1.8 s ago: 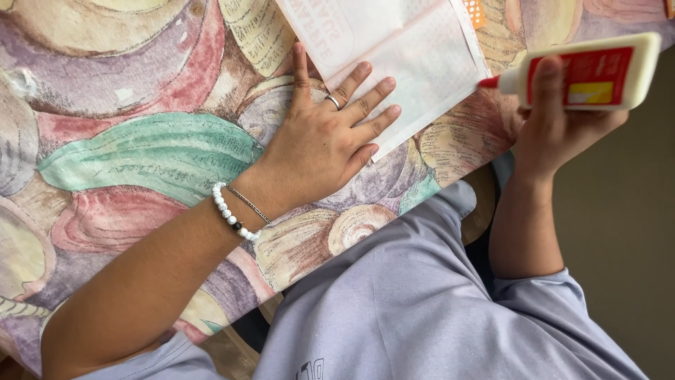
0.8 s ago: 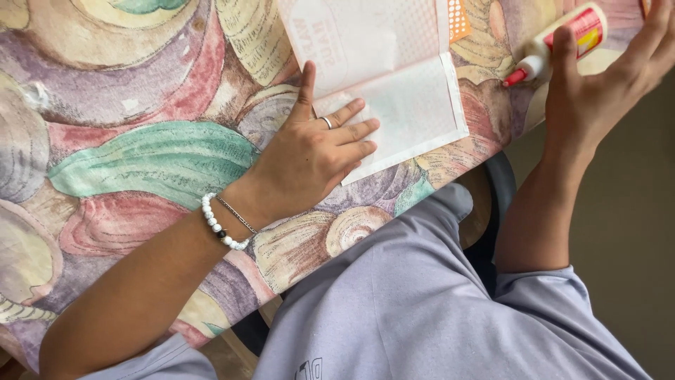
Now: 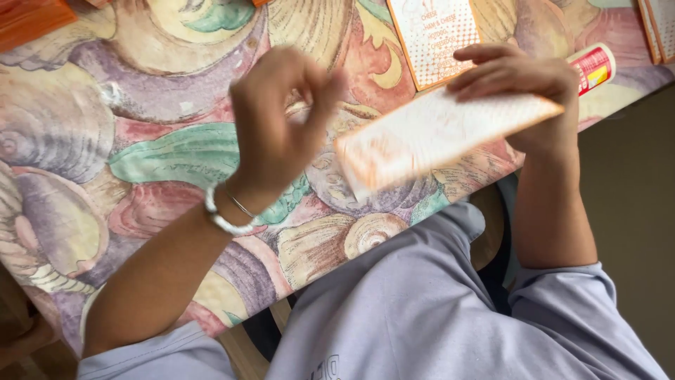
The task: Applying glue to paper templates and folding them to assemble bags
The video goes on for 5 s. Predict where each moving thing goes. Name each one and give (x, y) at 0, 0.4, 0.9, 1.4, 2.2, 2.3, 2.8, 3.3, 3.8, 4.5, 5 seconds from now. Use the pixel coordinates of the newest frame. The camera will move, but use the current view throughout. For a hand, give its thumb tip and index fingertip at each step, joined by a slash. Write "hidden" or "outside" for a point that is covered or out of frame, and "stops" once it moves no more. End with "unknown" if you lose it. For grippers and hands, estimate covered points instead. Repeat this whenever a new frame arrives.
orange and white paper bag template: (443, 135) (401, 207) (451, 143) (444, 137) (439, 165) (436, 165) (434, 160) (420, 100) (429, 122) (431, 126) (439, 143)
left hand: (347, 84)/(328, 116) (397, 149)/(399, 163) (395, 135)/(394, 122) (402, 148)/(395, 105) (403, 138)/(403, 127) (402, 137)/(399, 129) (408, 148)/(406, 135) (325, 80)/(327, 44) (365, 89)/(360, 85) (367, 95)/(363, 93) (406, 203)/(400, 144)
right hand: (470, 99)/(458, 100) (444, 176)/(411, 158) (611, 141)/(491, 10) (461, 116)/(542, 20) (479, 139)/(578, 51) (474, 132)/(585, 46) (436, 128)/(452, 129) (447, 146)/(488, 53) (473, 128)/(519, 61) (490, 102)/(527, 54) (447, 106)/(447, 91)

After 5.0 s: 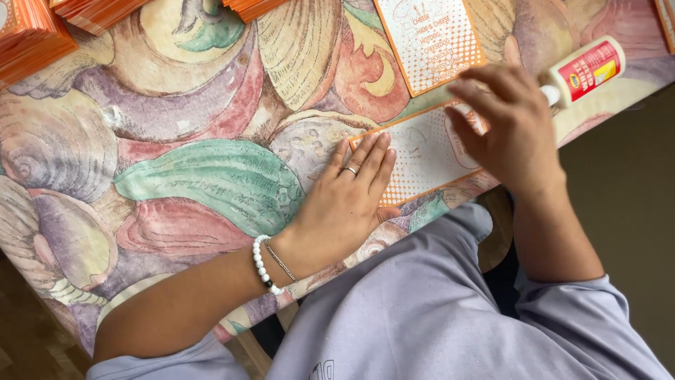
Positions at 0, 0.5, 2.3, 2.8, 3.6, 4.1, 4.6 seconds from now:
orange and white paper bag template: (427, 153) (414, 157) (496, 145) outside stops
orange and white paper bag template: (429, 40) (429, 40) (429, 40) (429, 40) (429, 40) (374, 48) (391, 39)
left hand: (403, 210)/(394, 151) (387, 209)/(379, 148) (415, 236)/(420, 201) (395, 204)/(402, 180) (409, 146)/(414, 90) (295, 44)/(302, 47) (352, 114)/(385, 93)
right hand: (441, 111)/(440, 96) (426, 126)/(423, 120) (522, 170)/(622, 137) unknown

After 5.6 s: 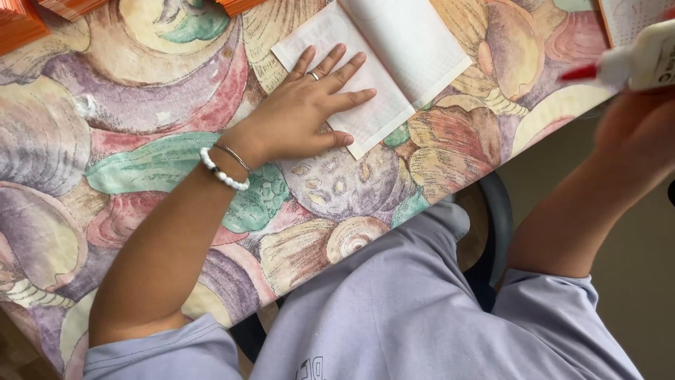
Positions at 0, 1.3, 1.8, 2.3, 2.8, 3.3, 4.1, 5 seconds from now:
white glue bottle with red tip: (638, 61) (388, 144) (391, 141) (390, 143) (397, 138) (399, 135) (461, 106) (547, 107)
left hand: (353, 140)/(374, 91) (353, 144)/(376, 93) (355, 146)/(377, 92) (355, 145)/(377, 91) (355, 143)/(378, 91) (354, 144)/(377, 91) (353, 144)/(376, 91) (420, 122)/(428, 64)
right hand: outside/(646, 21) (379, 145)/(393, 128) (388, 138)/(407, 123) (393, 136)/(411, 123) (402, 126)/(420, 117) (406, 123)/(421, 115) (451, 93)/(530, 104) (535, 101)/(552, 95)

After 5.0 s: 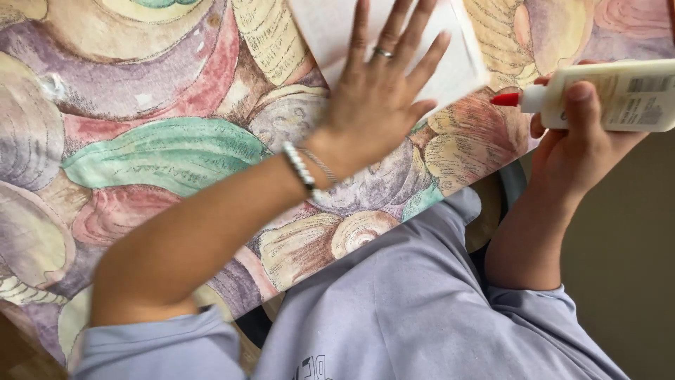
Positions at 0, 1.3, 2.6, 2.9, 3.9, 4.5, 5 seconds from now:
white glue bottle with red tip: (603, 97) (457, 123) (499, 91) (465, 104) (586, 53) (612, 2) (612, 2)
left hand: (438, 104)/(452, 34) (389, 134)/(407, 85) (390, 137)/(408, 85) (389, 137)/(406, 86) (387, 138)/(405, 86) (379, 125)/(397, 122) (380, 130)/(395, 125)
right hand: (579, 83)/(598, 75) (466, 103)/(485, 95) (510, 75)/(565, 66) (481, 91)/(516, 79) (578, 33)/(639, 36) unknown

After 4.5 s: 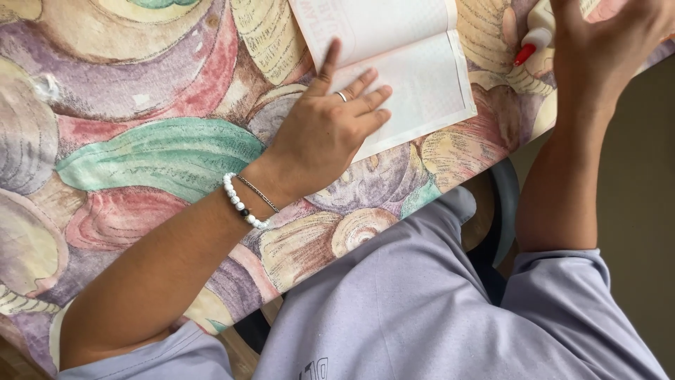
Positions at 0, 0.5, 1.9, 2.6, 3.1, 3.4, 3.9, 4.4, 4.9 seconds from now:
orange and white paper bag template: (390, 58) (402, 52) (423, 90) (423, 99) (415, 117) (405, 124) (408, 67) (406, 107) (407, 83)
left hand: (376, 121)/(394, 118) (378, 125)/(392, 120) (367, 85)/(378, 68) (398, 84)/(395, 40) (397, 93)/(395, 74) (398, 94)/(392, 79) (335, 44)/(333, 30) (371, 70)/(364, 65) (340, 40)/(335, 33)

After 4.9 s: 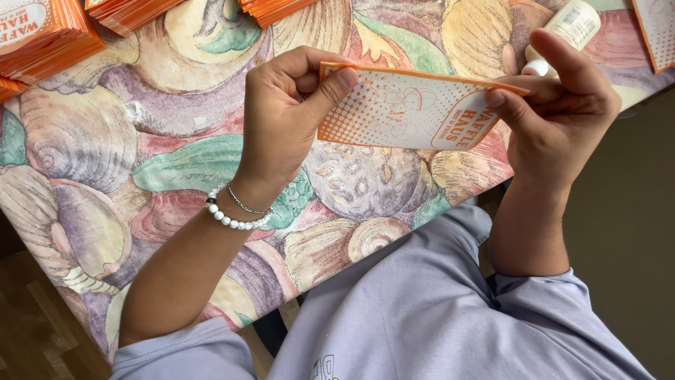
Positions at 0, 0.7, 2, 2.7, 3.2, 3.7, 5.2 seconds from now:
orange and white paper bag template: (411, 108) (413, 113) (407, 125) (420, 121) (404, 127) (431, 121) outside
left hand: (354, 75)/(352, 70) (359, 79)/(356, 77) (400, 176)/(383, 119) (389, 180)/(367, 120) (385, 179)/(365, 119) (401, 192)/(379, 154) (412, 213)/(414, 204)
right hand: (491, 91)/(539, 36) (491, 84)/(523, 41) (412, 113)/(395, 92) (466, 80)/(453, 68) (423, 104)/(401, 91) (500, 111)/(535, 74) outside

